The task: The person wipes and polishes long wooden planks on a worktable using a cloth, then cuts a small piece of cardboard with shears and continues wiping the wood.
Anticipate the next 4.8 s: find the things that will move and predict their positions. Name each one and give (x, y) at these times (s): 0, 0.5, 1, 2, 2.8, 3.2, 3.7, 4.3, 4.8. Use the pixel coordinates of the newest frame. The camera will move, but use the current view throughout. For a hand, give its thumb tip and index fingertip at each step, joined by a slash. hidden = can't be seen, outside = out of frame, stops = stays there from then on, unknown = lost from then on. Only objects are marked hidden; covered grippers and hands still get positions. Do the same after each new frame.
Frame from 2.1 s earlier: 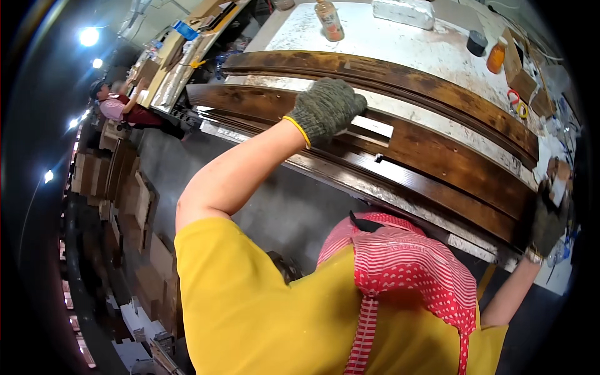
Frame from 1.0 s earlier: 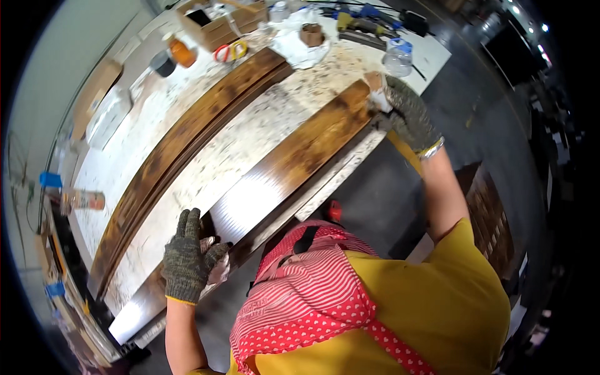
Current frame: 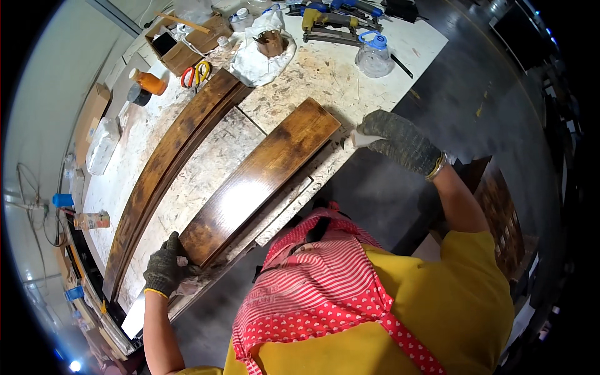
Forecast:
crumpled white cloth: (187, 277) (189, 277) (187, 276) (153, 309) (154, 310) (151, 314) (144, 321) stops
small folded sandpaper pad: (364, 139) (317, 164) (297, 183) (224, 246) (218, 250) (190, 276) (193, 274) (170, 302) (155, 313)
left hand: (196, 273)/(172, 234) (197, 272)/(173, 234) (198, 270)/(174, 230) (149, 298)/(140, 285) (153, 299)/(143, 283) (150, 303)/(137, 284) (143, 311)/(135, 297) (144, 310)/(134, 296) (138, 313)/(132, 298)
right hand: (371, 146)/(364, 132) (321, 176)/(319, 149) (308, 184)/(306, 168) (228, 254)/(223, 241) (220, 254)/(218, 248) (197, 282)/(187, 276) (198, 280)/(187, 273) (176, 307)/(168, 296) (161, 318)/(152, 310)

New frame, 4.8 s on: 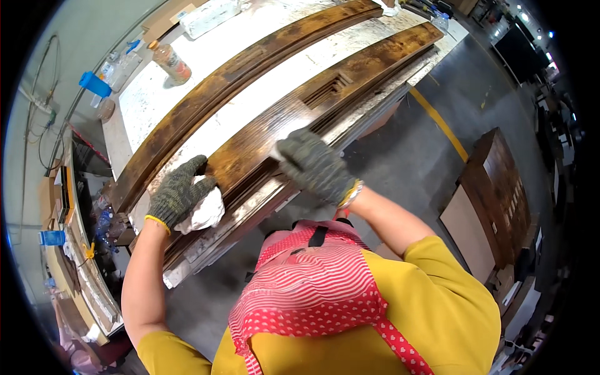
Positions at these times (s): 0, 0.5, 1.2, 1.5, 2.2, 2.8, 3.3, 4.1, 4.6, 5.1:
crumpled white cloth: (204, 211) (164, 244) (138, 260) (141, 259) (139, 257) (203, 284) (198, 277) (185, 278) (212, 216) (202, 216)
small folded sandpaper pad: (277, 152) (236, 189) (312, 122) (190, 228) hidden hidden hidden hidden hidden hidden
left hand: (211, 180)/(199, 161) (170, 221)/(162, 199) (143, 242)/(136, 222) (147, 243)/(142, 227) (144, 244)/(143, 226) (200, 269)/(185, 241) (191, 263)/(182, 245) (182, 262)/(170, 245) (220, 185)/(209, 177) (215, 187)/(201, 182)
right hand: (285, 164)/(278, 143) (248, 196)/(244, 177) (316, 127)/(317, 116) (207, 233)/(193, 222) (162, 272)/(152, 265) (143, 267)/(139, 266) (137, 213)/(132, 215) (186, 183)/(185, 182) (226, 143)/(225, 140) (327, 72)/(319, 74)

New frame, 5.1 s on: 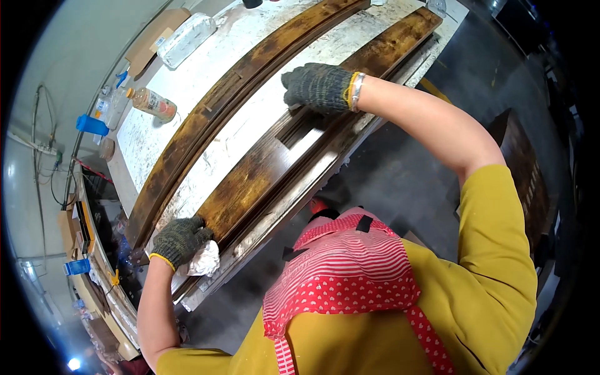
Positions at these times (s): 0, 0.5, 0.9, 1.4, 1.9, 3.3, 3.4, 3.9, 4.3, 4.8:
long dark-stained wooden plank with slot: (292, 136) (292, 136) (292, 136) (292, 136) (292, 136) (292, 136) (292, 136) (292, 136) (292, 136) (326, 112)
crumpled white cloth: (203, 259) (295, 158) (292, 151) (279, 164) (275, 167) (198, 252) (193, 261) (173, 291) (158, 271) (214, 228)
left hand: (210, 233)/(199, 226) (300, 135)/(288, 130) (298, 125)/(292, 119) (285, 139)/(276, 138) (277, 136)/(266, 138) (205, 248)/(194, 246) (195, 260)/(186, 260) (167, 294)/(164, 296) (155, 273)/(154, 271) (211, 228)/(197, 224)
right hand: (303, 98)/(296, 100) (327, 87)/(325, 85) (348, 72)/(345, 71) (405, 21)/(403, 23) (425, 1)/outside (393, 12)/(388, 10) (393, 12)/(389, 9) (403, 13)/(397, 10) (407, 15)/(402, 13) (392, 25)/(387, 17)

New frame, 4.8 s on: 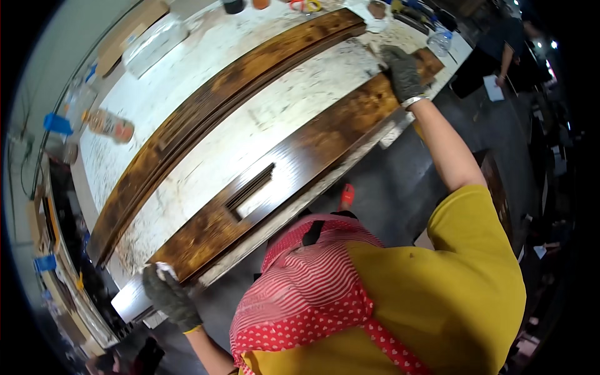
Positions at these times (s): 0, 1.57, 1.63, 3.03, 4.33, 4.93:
long dark-stained wooden plank with slot: (281, 171) (376, 127) (360, 130) (228, 100) (199, 114) (199, 114)
crumpled white cloth: (166, 272) hidden hidden hidden hidden (371, 137)
small folded sandpaper pad: hidden (460, 99) (452, 88) (374, 5) (375, 49) (426, 43)
left hand: (163, 273)/(151, 267) (282, 12)/(279, 15) (229, 22)/(221, 40) (211, 158)/(196, 155) (231, 207)/(211, 170) (375, 124)/(352, 82)
right hand: (382, 63)/(380, 52) (466, 105)/(458, 98) (459, 93)/(449, 85) (397, 28)/(363, 10) (386, 57)/(372, 51) (428, 49)/(422, 37)

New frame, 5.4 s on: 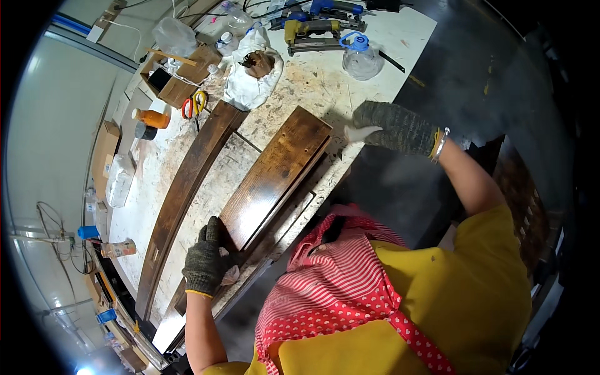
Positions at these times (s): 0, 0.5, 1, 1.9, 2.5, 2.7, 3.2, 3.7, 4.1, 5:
crumpled white cloth: (230, 274) (231, 272) (232, 270) (182, 320) (183, 320) (184, 319) (170, 339) (171, 337) (172, 340) (163, 344)
small folded sandpaper pad: (359, 133) (319, 175) (293, 185) (270, 209) (224, 267) (221, 274) (221, 277) (213, 288) (183, 325) (171, 341)
left hand: (239, 258)/(213, 221) (239, 257)/(214, 217) (240, 255)/(214, 218) (175, 309)/(167, 303) (176, 306)/(168, 298) (176, 306)/(167, 298) (164, 329)/(157, 323) (165, 327)/(160, 321) (165, 329)/(159, 321) (159, 338)/(155, 330)
right hand: (369, 138)/(356, 122) (332, 179)/(324, 162) (298, 199)/(297, 176) (273, 218)/(264, 205) (228, 272)/(225, 268) (226, 278)/(220, 272) (224, 281)/(218, 273) (219, 292)/(210, 284) (191, 328)/(180, 324) (177, 344)/(170, 342)

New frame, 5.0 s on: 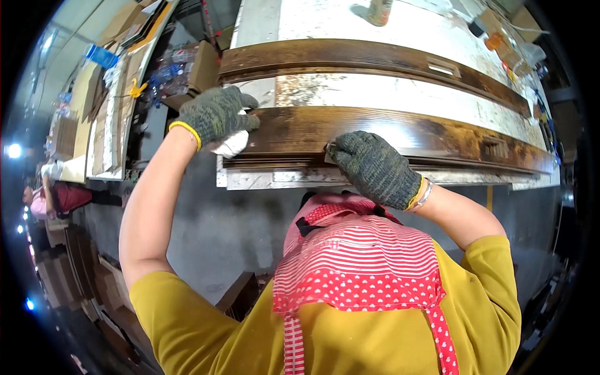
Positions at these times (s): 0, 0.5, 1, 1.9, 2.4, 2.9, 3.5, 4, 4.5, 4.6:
crumpled white cloth: (231, 142) (215, 138) (297, 203) (232, 195) (228, 153) (476, 132) (380, 129) (230, 139) (185, 142) (212, 128)
small folded sandpaper pad: (330, 153) hidden hidden (233, 94) (390, 55) (496, 103) (491, 111) stops
left hand: (251, 125)/(248, 106) (236, 121)/(233, 114) (306, 175)/(289, 143) (307, 167)/(287, 142) (192, 128)/(204, 109) (478, 141)/(481, 123) (378, 149)/(382, 129) (234, 144)/(221, 138) (205, 128)/(194, 109) (228, 119)/(220, 98)
right hand: (348, 169)/(332, 152) (227, 163)/(221, 153) (217, 131)/(214, 127) (231, 95)/(236, 90) (396, 59)/(388, 49) (500, 110)/(498, 99) (492, 126)/(492, 108) (495, 125)/(494, 110) (501, 120)/(496, 109) (499, 121)/(494, 109)

